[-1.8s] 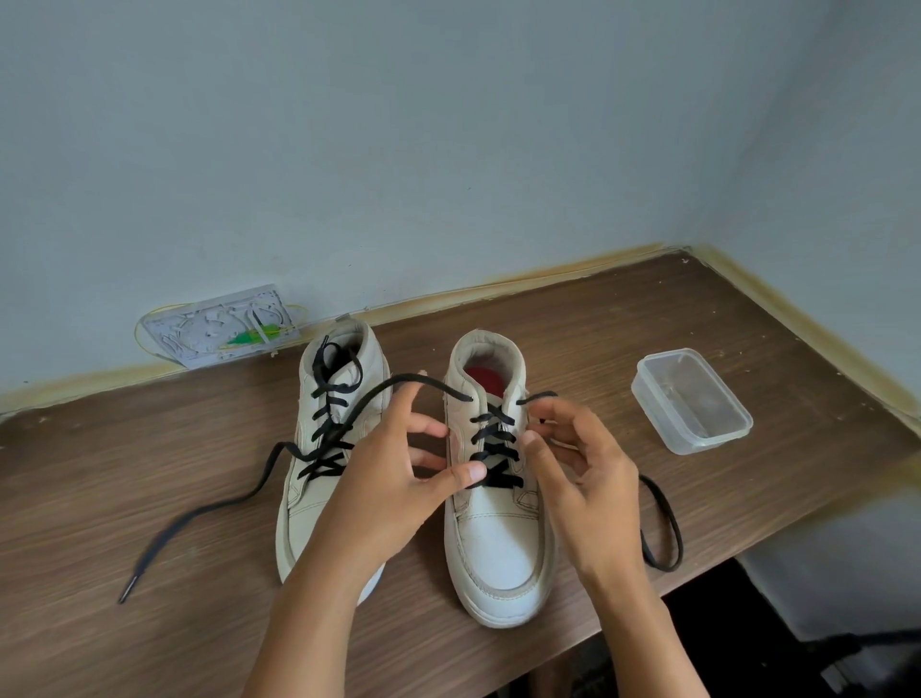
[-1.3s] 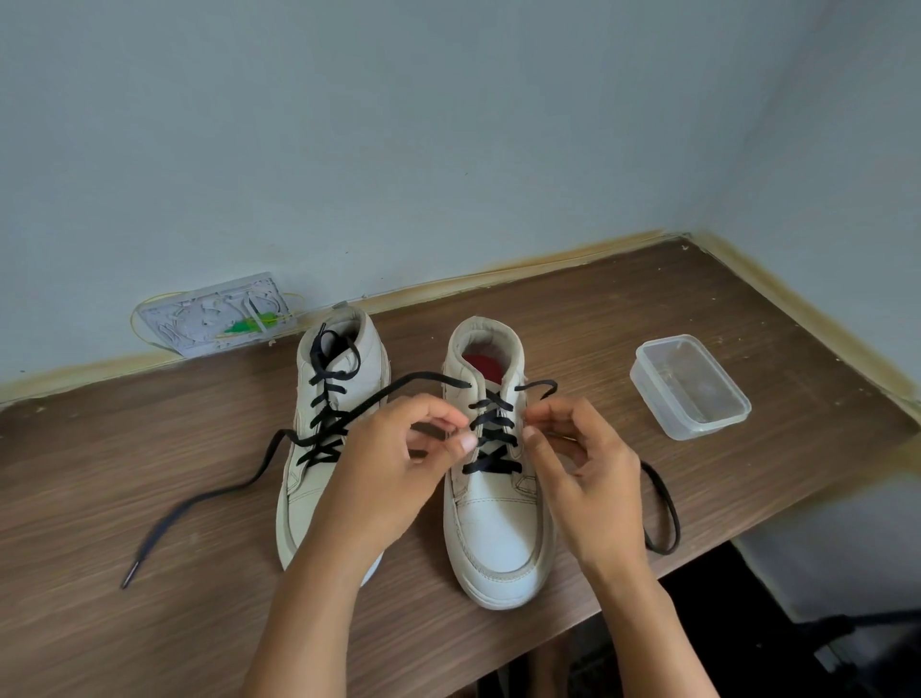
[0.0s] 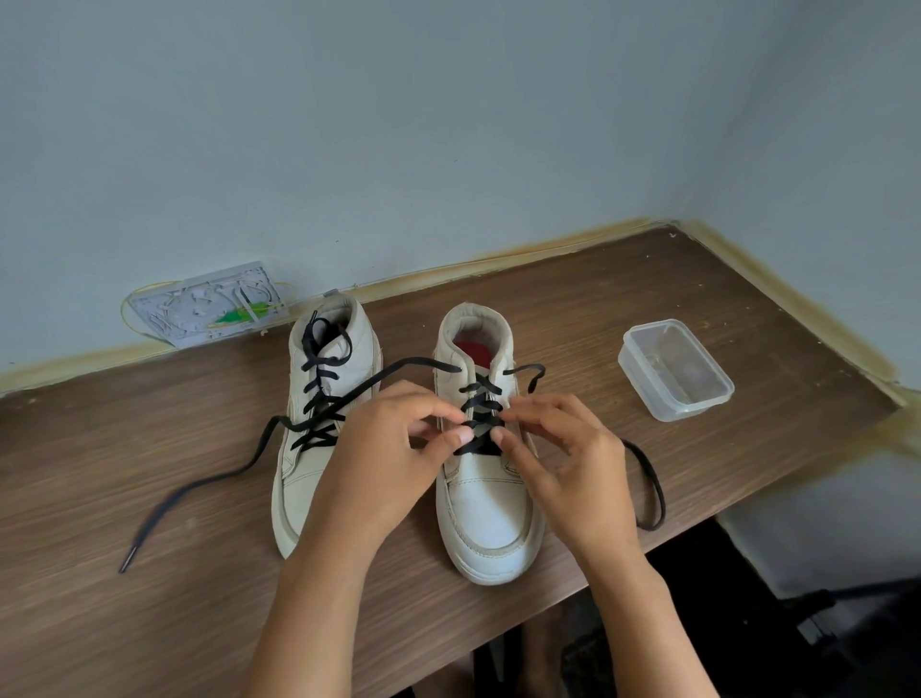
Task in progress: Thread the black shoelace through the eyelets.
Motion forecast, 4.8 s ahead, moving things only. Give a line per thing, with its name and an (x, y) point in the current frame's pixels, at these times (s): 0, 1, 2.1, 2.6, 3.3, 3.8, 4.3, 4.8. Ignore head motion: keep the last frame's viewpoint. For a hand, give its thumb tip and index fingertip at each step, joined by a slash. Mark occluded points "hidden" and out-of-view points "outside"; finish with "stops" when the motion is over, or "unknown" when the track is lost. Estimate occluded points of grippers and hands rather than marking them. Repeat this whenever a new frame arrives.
left hand: (472, 431)/(473, 418) (492, 454)/(492, 432) (473, 449)/(463, 438) (456, 441)/(465, 448) (476, 425)/(473, 431) (484, 430)/(466, 413) (465, 428)/(482, 396) (452, 411)/(461, 417)
right hand: (496, 430)/(499, 414) (491, 456)/(492, 433) (509, 445)/(516, 434) (521, 434)/(517, 435) (488, 423)/(496, 413) (488, 426)/(504, 404) (502, 419)/(508, 410) (524, 407)/(513, 410)

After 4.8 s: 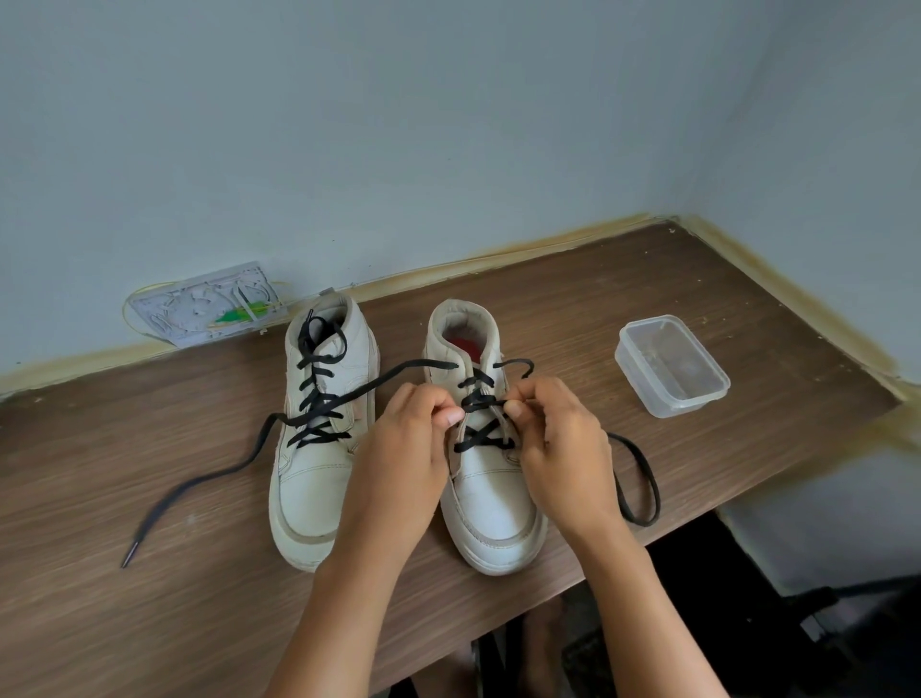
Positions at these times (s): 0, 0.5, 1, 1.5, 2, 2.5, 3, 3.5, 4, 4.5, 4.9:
black shoelace: (482, 406) (478, 409) (477, 403) (479, 409) (479, 399) (475, 406) (479, 397) (476, 391) (462, 389) (466, 401) (472, 395)
white sneaker: (485, 450) (484, 449) (481, 447) (483, 446) (483, 445) (481, 446) (483, 450) (481, 448) (468, 444) (466, 450) (474, 443)
left hand: (446, 407)/(455, 413) (462, 420)/(455, 426) (461, 421)/(456, 421) (444, 430)/(466, 420) (471, 403)/(463, 377) (448, 397)/(454, 398) (455, 395)/(460, 393) (443, 388)/(449, 380) (430, 394)/(431, 387) (439, 394)/(436, 400) (440, 396)/(439, 398)
right hand: (517, 402)/(506, 406) (498, 421)/(501, 412) (500, 420)/(503, 404) (514, 425)/(494, 429) (500, 390)/(494, 372) (484, 401)/(481, 390) (500, 396)/(497, 391) (509, 386)/(508, 383) (505, 387)/(499, 389) (486, 419)/(487, 398) (496, 408)/(497, 392)

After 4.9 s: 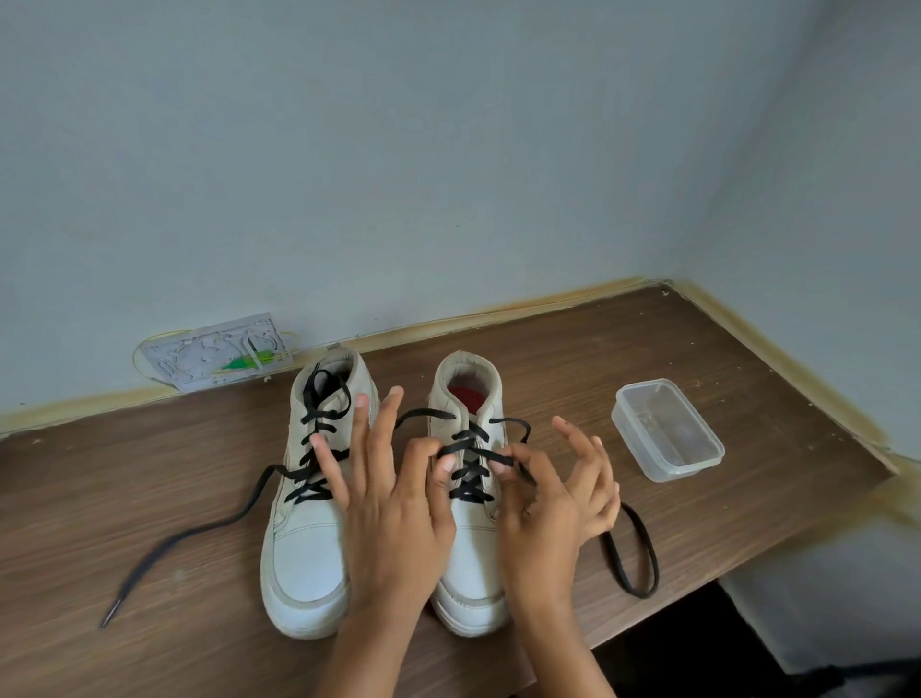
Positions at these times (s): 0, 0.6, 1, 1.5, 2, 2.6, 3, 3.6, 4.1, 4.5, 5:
left hand: (439, 456)/(438, 457) (455, 443)/(457, 437) (417, 459)/(438, 436) (444, 436)/(445, 436) (451, 437)/(435, 429) (445, 434)/(441, 431) (440, 446)/(441, 436) (436, 431)/(455, 407) (450, 416)/(448, 395) (416, 414)/(428, 413) (431, 422)/(435, 427)
right hand: (494, 468)/(495, 452) (478, 443)/(485, 431) (512, 467)/(491, 440) (478, 439)/(486, 434) (501, 432)/(513, 430) (504, 440)/(512, 439) (505, 439)/(513, 436) (513, 433)/(514, 411) (510, 427)/(524, 399) (526, 427)/(529, 430) (521, 428)/(520, 435)

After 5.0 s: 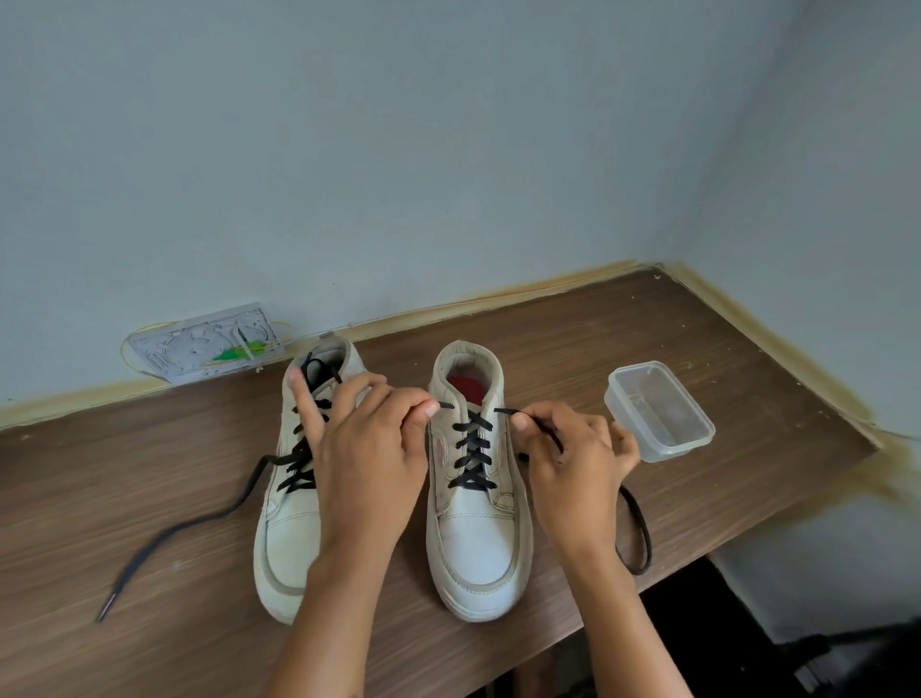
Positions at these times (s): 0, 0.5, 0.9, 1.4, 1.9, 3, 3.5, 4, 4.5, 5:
black shoelace: (473, 436) (477, 450) hidden hidden hidden hidden (497, 466) (474, 462) (474, 447) (464, 433)
left hand: (425, 408)/(429, 413) (403, 314)/(424, 368) unknown
right hand: (515, 412)/(514, 419) (598, 349)/(574, 392) unknown

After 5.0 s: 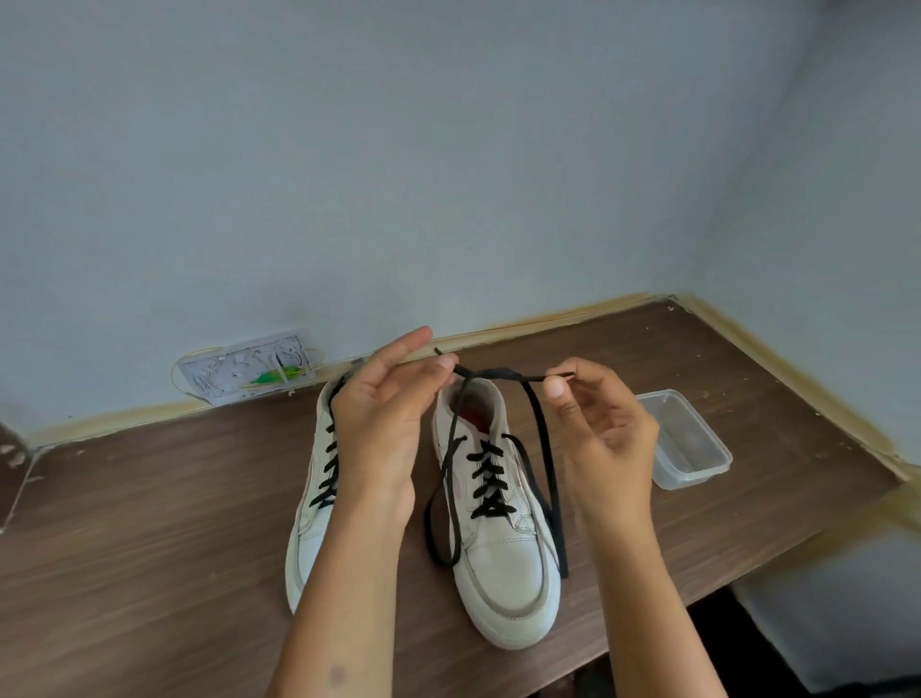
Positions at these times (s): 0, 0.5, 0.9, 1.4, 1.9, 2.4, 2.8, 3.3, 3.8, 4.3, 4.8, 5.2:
left hand: (453, 362)/(434, 331) (398, 396)/(406, 376) (454, 415)/(466, 415) (441, 419)/(451, 398) (400, 414)/(405, 388) (391, 420)/(407, 410) (440, 432)/(455, 421) (436, 438)/(449, 420) (446, 441)/(453, 429) (422, 443)/(437, 438) (414, 437)/(430, 443) (476, 393)/(489, 425)
right hand: (547, 380)/(550, 371) (601, 417)/(638, 407) (521, 439)/(514, 424) (539, 438)/(542, 401) (507, 464)/(507, 453) (546, 443)/(555, 437) (516, 442)/(516, 435) (514, 438)/(513, 427) (501, 441)/(501, 428) (542, 450)/(531, 445) (542, 444)/(528, 457) (530, 391)/(521, 434)

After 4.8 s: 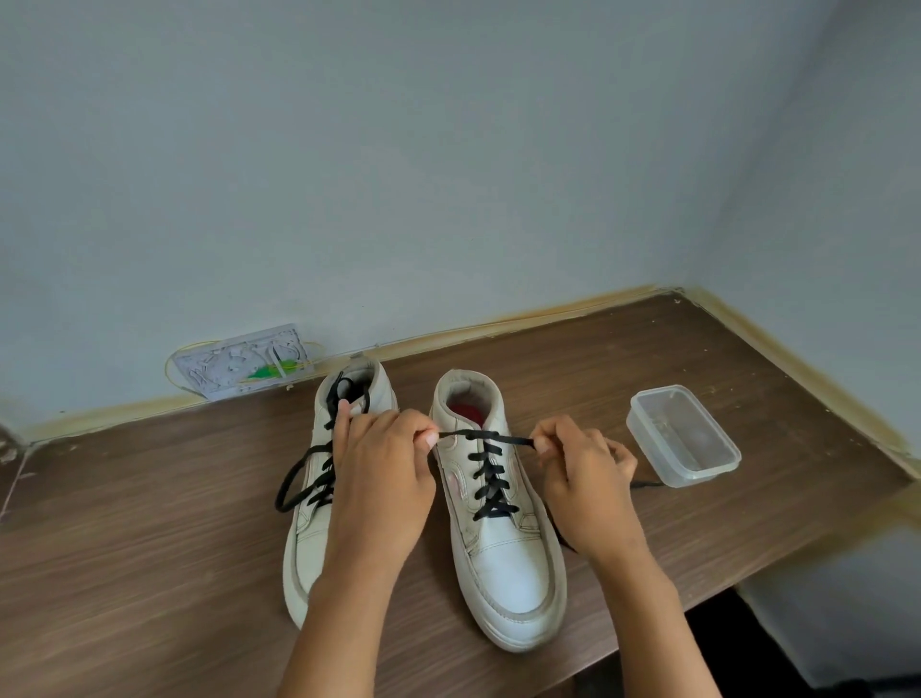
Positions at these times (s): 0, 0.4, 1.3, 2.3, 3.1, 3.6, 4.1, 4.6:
black shoelace: (488, 453) (490, 463) (550, 267) (471, 353) (483, 441) (482, 443) (482, 458) (491, 455)
left hand: (415, 434)/(431, 440) (479, 391)/(493, 424) outside (442, 229)/(474, 211) (439, 379)/(442, 385) (458, 427)/(431, 361) (435, 455)/(439, 380) (491, 408)/(483, 425)
right hand: (547, 441)/(532, 455) (537, 389)/(527, 434) outside (488, 323)/(477, 350) (474, 397)/(459, 397) (491, 396)/(492, 365) (469, 431)/(453, 408) (516, 389)/(500, 376)

